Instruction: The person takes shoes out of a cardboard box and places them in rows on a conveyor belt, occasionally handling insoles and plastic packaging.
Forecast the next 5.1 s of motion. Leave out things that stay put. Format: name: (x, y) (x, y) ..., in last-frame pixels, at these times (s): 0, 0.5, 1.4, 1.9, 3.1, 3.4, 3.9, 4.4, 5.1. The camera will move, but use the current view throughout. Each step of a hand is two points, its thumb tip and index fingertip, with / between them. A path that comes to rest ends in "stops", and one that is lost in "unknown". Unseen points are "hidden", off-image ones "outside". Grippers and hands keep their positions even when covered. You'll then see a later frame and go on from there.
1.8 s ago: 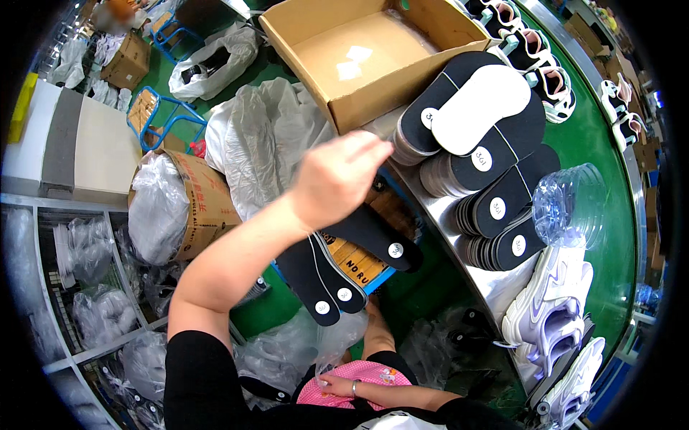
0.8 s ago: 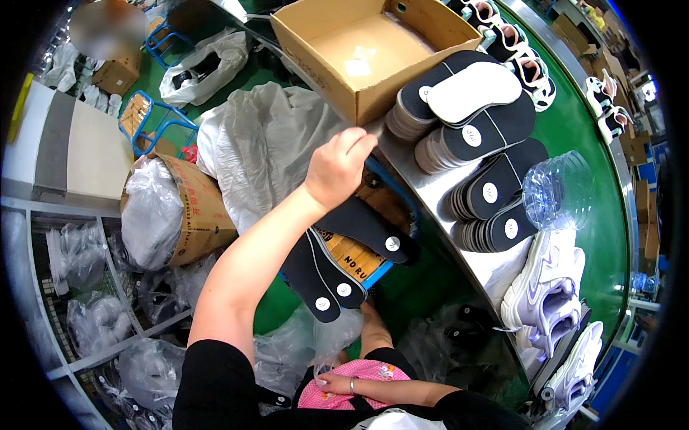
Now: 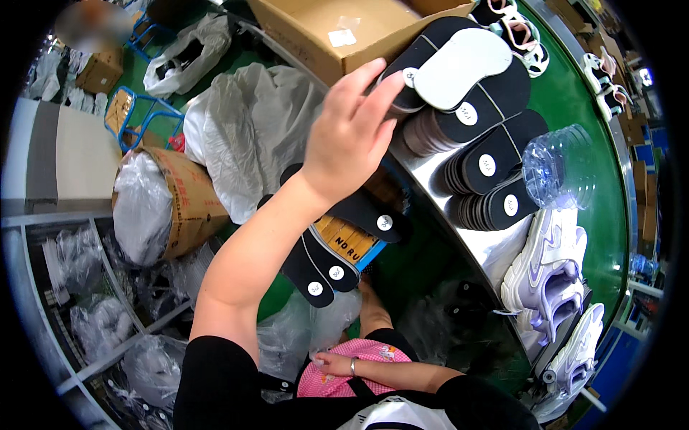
clear plastic bag: (332, 317) (313, 323) (326, 328) (328, 327) (235, 345) (249, 352) (264, 349) (247, 353) (237, 328)
left hand: (384, 120)/(399, 82) (287, 354)/(261, 331) (340, 97)/(343, 103) (296, 48)/(239, 4) (249, 377)/(235, 366) (246, 367)/(241, 357) (247, 352)/(247, 357) (225, 349)/(224, 349) (230, 359)/(231, 361)
right hand: (317, 370)/(310, 362) (307, 397)/(299, 392) (302, 389)/(294, 382) (323, 394)/(320, 391) (253, 368)/(249, 364) (232, 355)/(242, 356) (259, 361)/(232, 348) (231, 356)/(217, 347) (256, 345)/(260, 339)

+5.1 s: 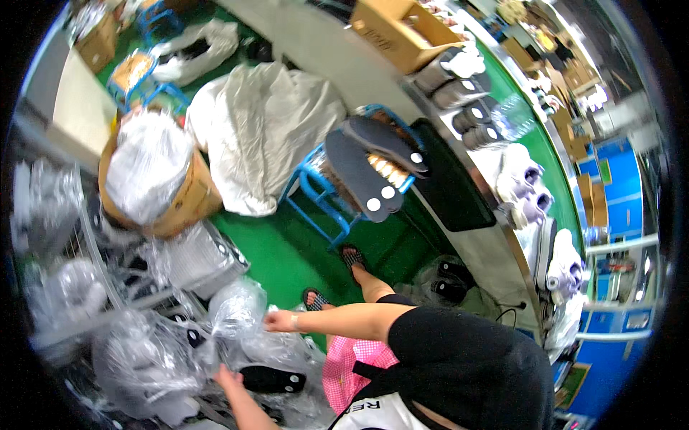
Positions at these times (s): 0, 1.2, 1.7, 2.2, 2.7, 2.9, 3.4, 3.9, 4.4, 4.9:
pair of white and purple sneakers: (522, 188) (519, 183) (540, 147) (534, 138) stops
pair of white and purple sneakers: (565, 267) (563, 263) (582, 198) (547, 175) (554, 174) stops
clear plastic container: (512, 118) (512, 118) (512, 118) (512, 118) (510, 114) (499, 65) (475, 48) (474, 65) hidden hidden
small stack of white insoles: (467, 62) (467, 62) (467, 62) (467, 62) (467, 62) (467, 62) (450, 73) (495, 130) (519, 132) hidden
large plastic bag of insoles: hidden (569, 316) (569, 316) (569, 316) (569, 316) (569, 316) (569, 316) (569, 316) (569, 316) (551, 323)
left hand: (219, 364)/(218, 368) (515, 194)/(518, 175) (536, 150)/(539, 139) (515, 82)/(518, 70) (511, 133)/(508, 123) (500, 87)/(499, 78) (481, 77)/(477, 69) (471, 73)/(467, 63) (528, 86)/(530, 67) (549, 241)/(555, 230)
right hand: (264, 330)/(266, 325) (550, 289)/(553, 280) (579, 220)/(580, 219) (553, 201)/(555, 192) (545, 181)/(545, 171) (529, 138)/(529, 126) (457, 84)/(442, 67) (488, 135)/(480, 123) (533, 191)/(535, 179) (547, 343)/(547, 359)

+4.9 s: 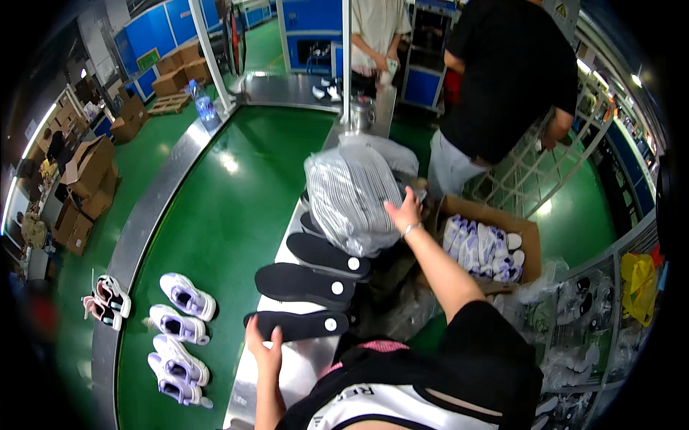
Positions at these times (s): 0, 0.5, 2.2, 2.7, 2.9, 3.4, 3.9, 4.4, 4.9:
large plastic bag of insoles: (353, 199) (350, 196) (246, 229) (319, 202) (348, 149) (363, 137) (353, 139) stops
small plastic bag of insoles: (388, 154) (388, 154) (388, 154) (363, 143) (402, 135) (429, 108) (387, 132) stops
left hand: (278, 331)/(255, 318) (315, 323)/(293, 309) (236, 300)/(243, 282) (294, 256)/(290, 241) (319, 178)/(320, 169) (358, 137)/(346, 147) (434, 215)/(419, 204) (422, 247)/(416, 246) (423, 250)/(418, 249)
right hand: (387, 205)/(406, 189) (389, 190)/(386, 190) (457, 258)/(461, 249) (383, 168)/(380, 139) (413, 146)/(405, 145) (441, 119)/(438, 101) (434, 205)/(435, 192) (490, 272)/(492, 268) (495, 255)/(498, 244)

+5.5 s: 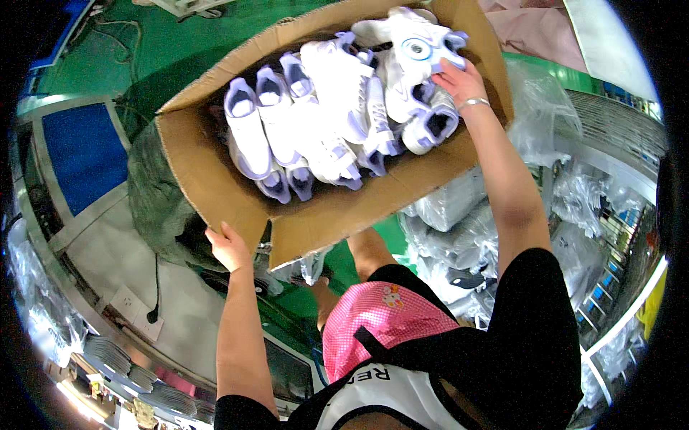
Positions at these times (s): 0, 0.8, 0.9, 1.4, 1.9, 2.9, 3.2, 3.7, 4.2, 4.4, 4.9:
pair of white and purple sneakers: (262, 124) (262, 124) (262, 124) (262, 124) (262, 116) (234, 135) (203, 140) (227, 215) (242, 234) (237, 235) outside
pair of white and purple sneakers: (415, 59) (399, 70) (391, 66) stops
pair of white and purple sneakers: (347, 91) (347, 91) (347, 91) (343, 93) (358, 102) (397, 97) (357, 105) (342, 102) stops
left hand: (223, 222)/(216, 224) (232, 219)/(222, 218) (234, 221)/(218, 217) (353, 187)/(304, 162) (263, 136)/(251, 119) (236, 146)/(218, 133) (207, 188)/(182, 176) (228, 261)/(201, 250) (247, 279)/(220, 267) (241, 276)/(221, 264) outside
right hand: (441, 60)/(445, 55) (401, 68)/(406, 49) (392, 56)/(394, 30) (352, 85)/(363, 58) (358, 101)/(374, 79) (409, 112)/(427, 93) (365, 105)/(377, 83) (374, 96)/(382, 75) (374, 148)/(380, 141) (355, 164)/(351, 155) outside/(230, 418)

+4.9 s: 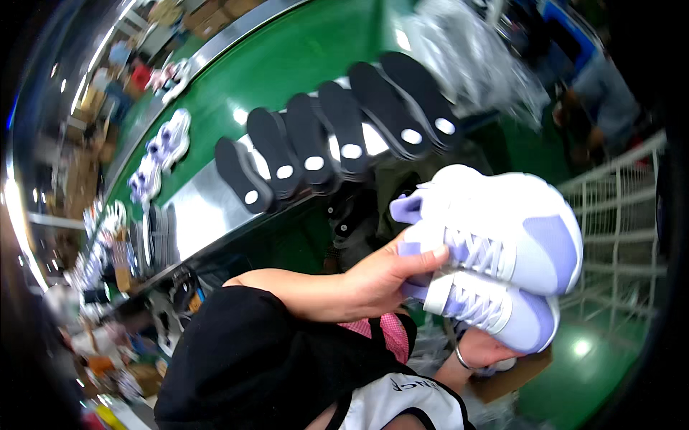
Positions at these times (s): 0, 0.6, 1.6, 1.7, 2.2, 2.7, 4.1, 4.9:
pair of white and purple sneakers: (490, 253) (196, 183) (213, 193) (214, 193) (203, 196) (199, 198) (212, 108) hidden
left hand: (448, 245)/(459, 233) (172, 205)/(185, 195) (175, 180)/(181, 181) (176, 180)/(182, 180) (191, 225)/(180, 217) (204, 217)/(186, 200) (213, 99)/(217, 94) (440, 203)/(453, 179)
right hand: (511, 349)/(528, 309) (191, 176)/(217, 150) (190, 162)/(199, 162) (189, 164)/(199, 164) (191, 201)/(191, 190) (200, 210)/(201, 189) (379, 314)/(381, 310) (476, 350)/(481, 356)

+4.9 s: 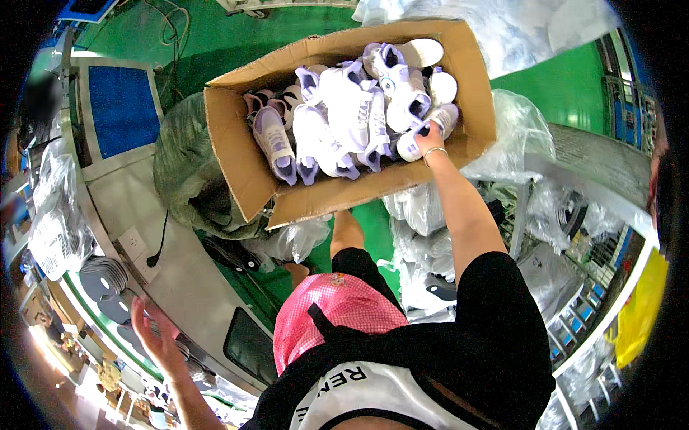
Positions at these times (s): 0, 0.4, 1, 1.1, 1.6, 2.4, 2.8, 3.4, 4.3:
pair of white and purple sneakers: (396, 86) (400, 87) (422, 161) (355, 208) (179, 413) (230, 394) hidden hidden (235, 405)
left hand: (159, 320)/(139, 303) (214, 323)/(199, 304) (250, 319)/(239, 297) (256, 343)/(235, 311) outside/(202, 421) (247, 406)/(241, 405) (184, 397)/(172, 391) (172, 379)/(165, 372) (238, 410)/(236, 409)
right hand: (416, 135)/(430, 122) (407, 123)/(416, 120) (442, 181)/(450, 167) (408, 251)/(413, 222) (223, 429)/(209, 427) (131, 388)/(120, 384) unknown

